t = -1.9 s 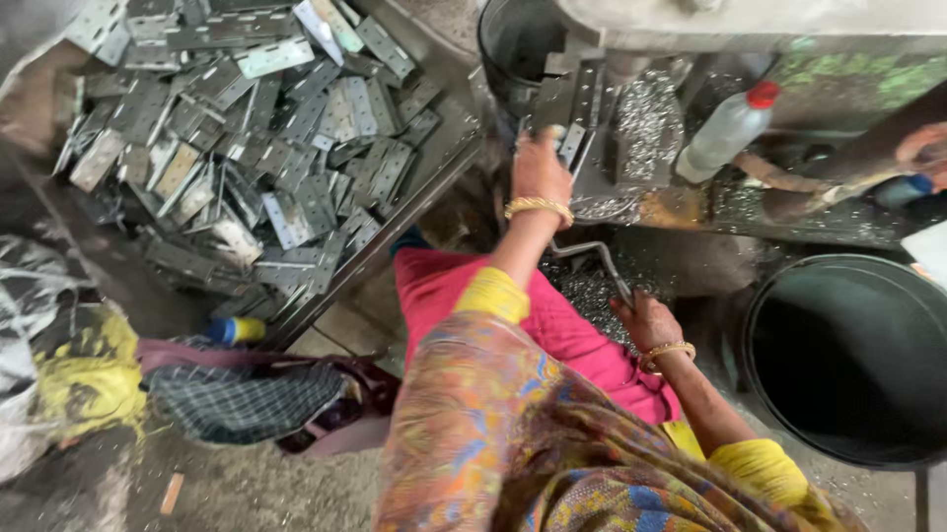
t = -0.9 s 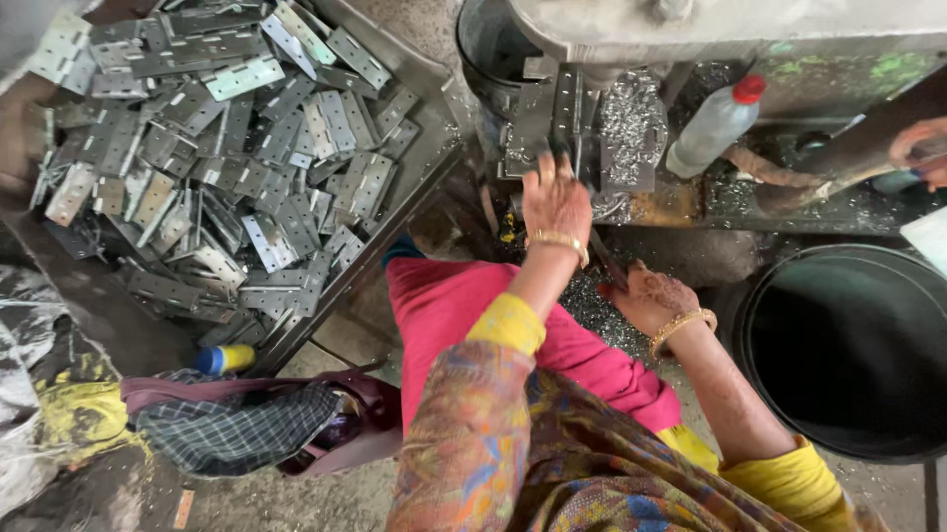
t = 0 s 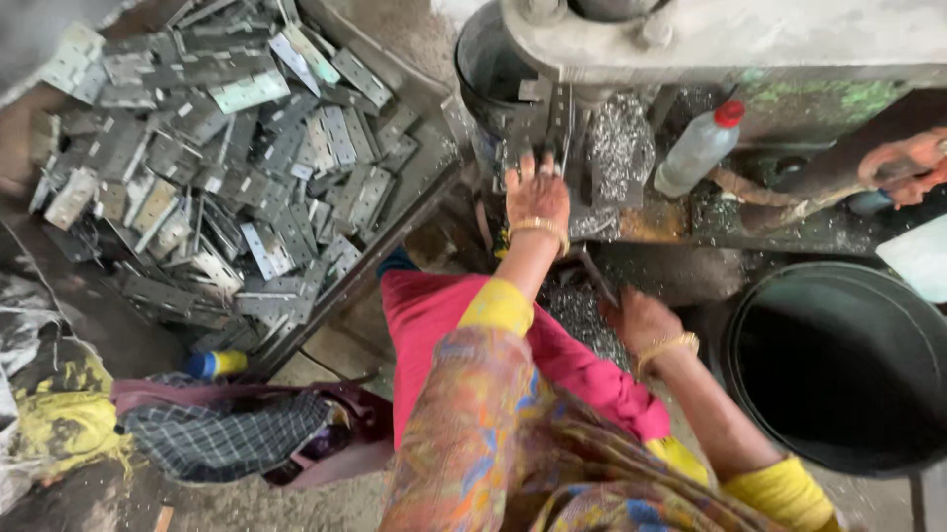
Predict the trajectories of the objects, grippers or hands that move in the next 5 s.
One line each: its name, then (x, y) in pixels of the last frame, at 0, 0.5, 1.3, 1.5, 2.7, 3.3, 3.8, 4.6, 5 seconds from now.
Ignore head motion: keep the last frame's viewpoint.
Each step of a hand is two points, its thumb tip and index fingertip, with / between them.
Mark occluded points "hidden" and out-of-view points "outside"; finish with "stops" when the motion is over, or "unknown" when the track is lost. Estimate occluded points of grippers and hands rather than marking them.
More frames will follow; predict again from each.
steel hinge: (550, 136) (558, 130) (560, 125) (560, 119) (557, 163) (557, 143) (557, 127) stops
steel hinge: hidden hidden hidden hidden hidden hidden hidden (356, 201) (376, 193)
left hand: (553, 188)/(551, 177) (561, 172)/(557, 158) (560, 162)/(557, 146) (558, 160)/(557, 143) (552, 193)/(549, 178) (554, 186)/(549, 178) (566, 161)/(558, 143) (363, 225)/(322, 216) (388, 205)/(374, 188)
right hand: (605, 306)/(624, 309) (597, 321)/(614, 321) (598, 317)/(616, 325) (594, 319)/(613, 329) (596, 324)/(616, 326) (601, 313)/(622, 317) (595, 323)/(613, 328) (598, 323)/(615, 329) (604, 318)/(623, 317)

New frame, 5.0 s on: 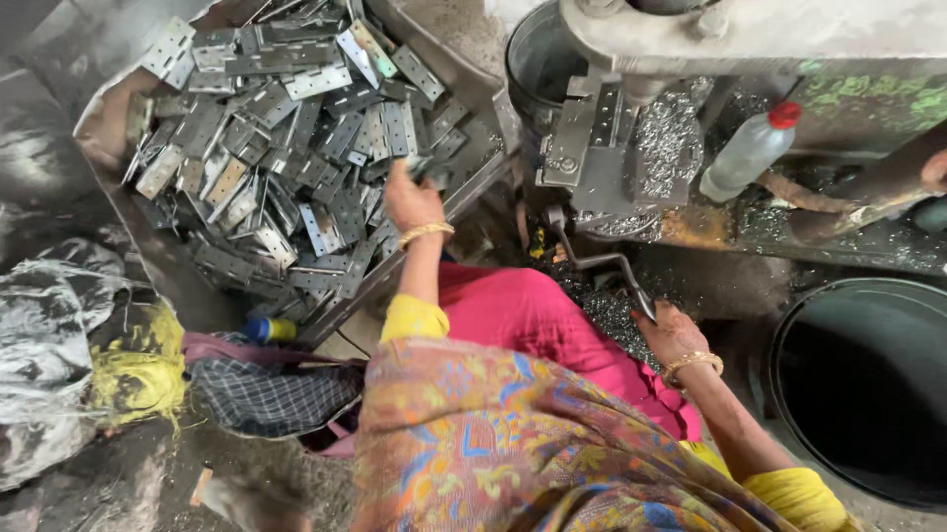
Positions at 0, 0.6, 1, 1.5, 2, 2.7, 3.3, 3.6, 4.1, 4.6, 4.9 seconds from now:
bent metal lever handle: (620, 259) (618, 248) (615, 252) (613, 240) (620, 246) (612, 250) (618, 259) (610, 264) (624, 244) (621, 241) (610, 257)
steel hinge: (420, 167) (591, 164) (601, 151) (599, 133) (611, 132) (601, 123) (615, 116) (606, 117) (613, 197) (594, 170) (595, 151)
left hand: (430, 179)/(419, 161) (603, 194)/(586, 178) (596, 185)/(594, 166) (594, 179)/(593, 160) (601, 176)/(595, 159) (596, 172)/(589, 156) (596, 151)/(594, 137) (598, 151)/(596, 133) (600, 225)/(604, 203) (591, 199)/(592, 175) (592, 180)/(588, 176)
right hand: (633, 312)/(653, 313) (627, 293)/(656, 297) (630, 299)/(650, 302) (625, 299)/(644, 304) (632, 298)/(652, 302) (626, 309)/(649, 310) (629, 309)/(646, 310) (624, 317)/(643, 315) (626, 287)/(655, 277) (625, 300)/(655, 282) (620, 314)/(642, 306)

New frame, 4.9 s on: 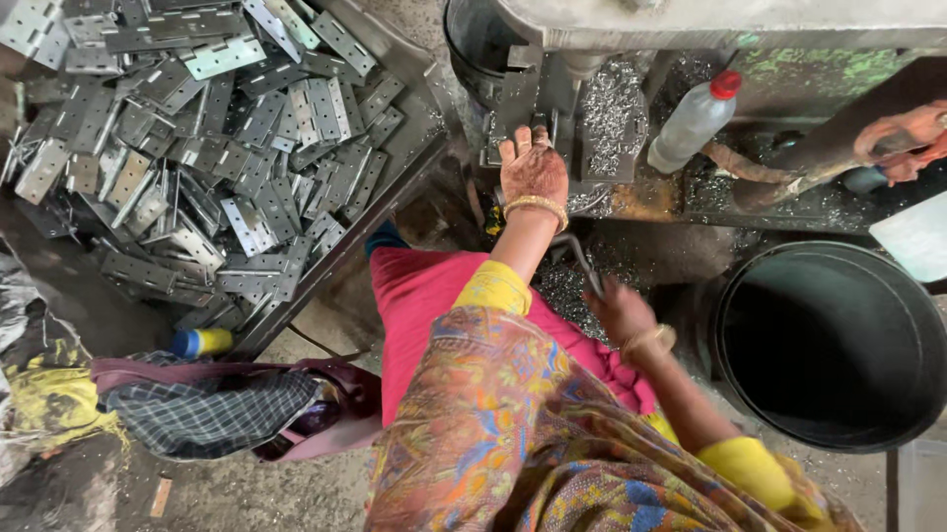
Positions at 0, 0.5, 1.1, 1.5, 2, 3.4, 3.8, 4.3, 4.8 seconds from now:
steel hinge: (547, 133) (549, 121) (544, 107) (552, 102) (552, 93) (552, 93) hidden hidden hidden
steel hinge: hidden hidden hidden hidden (338, 178) (544, 149) (547, 125) (553, 111) (557, 104)
left hand: (546, 163)/(542, 159) (540, 153)/(541, 132) (540, 148)/(535, 130) (533, 141)/(531, 114) (373, 199)/(341, 172) (548, 181)/(541, 157) (547, 166)/(545, 153) (549, 153)/(546, 133) (554, 132)/(551, 114)
right hand: (585, 295)/(605, 285) (583, 300)/(601, 300) (590, 301)/(610, 304) (599, 308)/(615, 308) (595, 303)/(616, 300) (593, 298)/(612, 298) (596, 290)/(618, 298) (588, 300)/(603, 296) (588, 302)/(603, 305)

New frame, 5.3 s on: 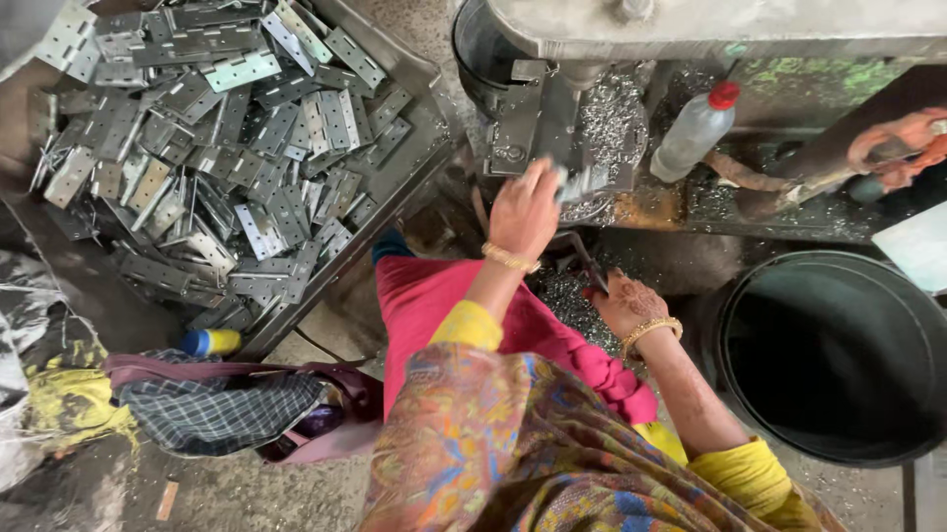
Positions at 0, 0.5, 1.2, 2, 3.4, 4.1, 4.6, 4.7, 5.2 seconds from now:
bent metal lever handle: (574, 238) (579, 236) (577, 262) (579, 264) (582, 254) (584, 260) (586, 246) stops
steel hinge: (574, 182) (546, 163) (555, 154) (548, 128) (558, 98) stops
steel hinge: hidden hidden hidden hidden hidden hidden (392, 143) (381, 141) (423, 55)
left hand: (556, 199)/(558, 176) (548, 195)/(546, 183) (547, 181)/(544, 164) (548, 173)/(548, 161) (386, 186)/(370, 165) (386, 198)/(369, 162) (372, 173)/(362, 170) (366, 173)/(358, 170) (440, 83)/(444, 62)
right hand: (585, 292)/(608, 286) (588, 287)/(619, 280) (591, 312)/(613, 310) (587, 315)/(607, 317) (599, 307)/(618, 309) (604, 314)/(621, 318) (598, 302)/(613, 308) stops

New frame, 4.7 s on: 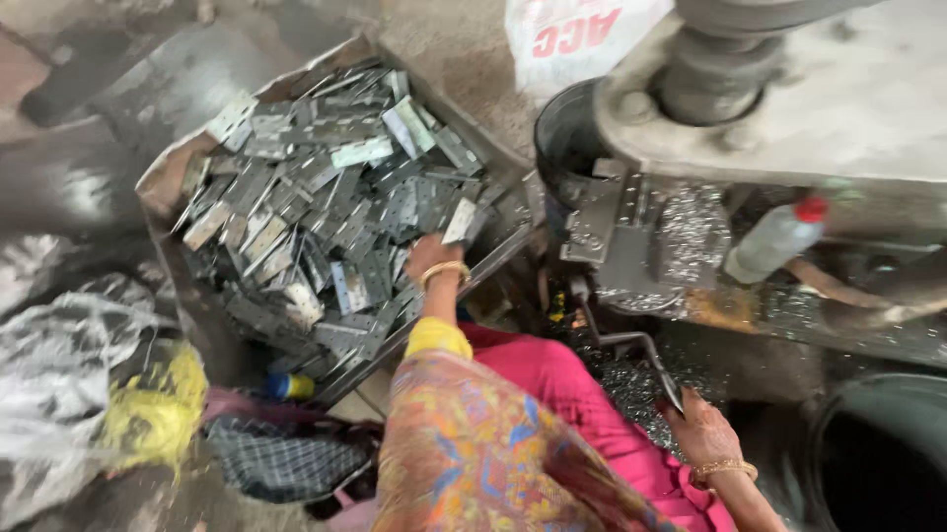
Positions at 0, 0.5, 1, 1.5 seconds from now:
steel hinge: (465, 222) (520, 162) (636, 259) (627, 245)
left hand: (447, 249)/(440, 244) (532, 185)/(537, 169) (634, 291)/(641, 276) (629, 274)/(622, 260)

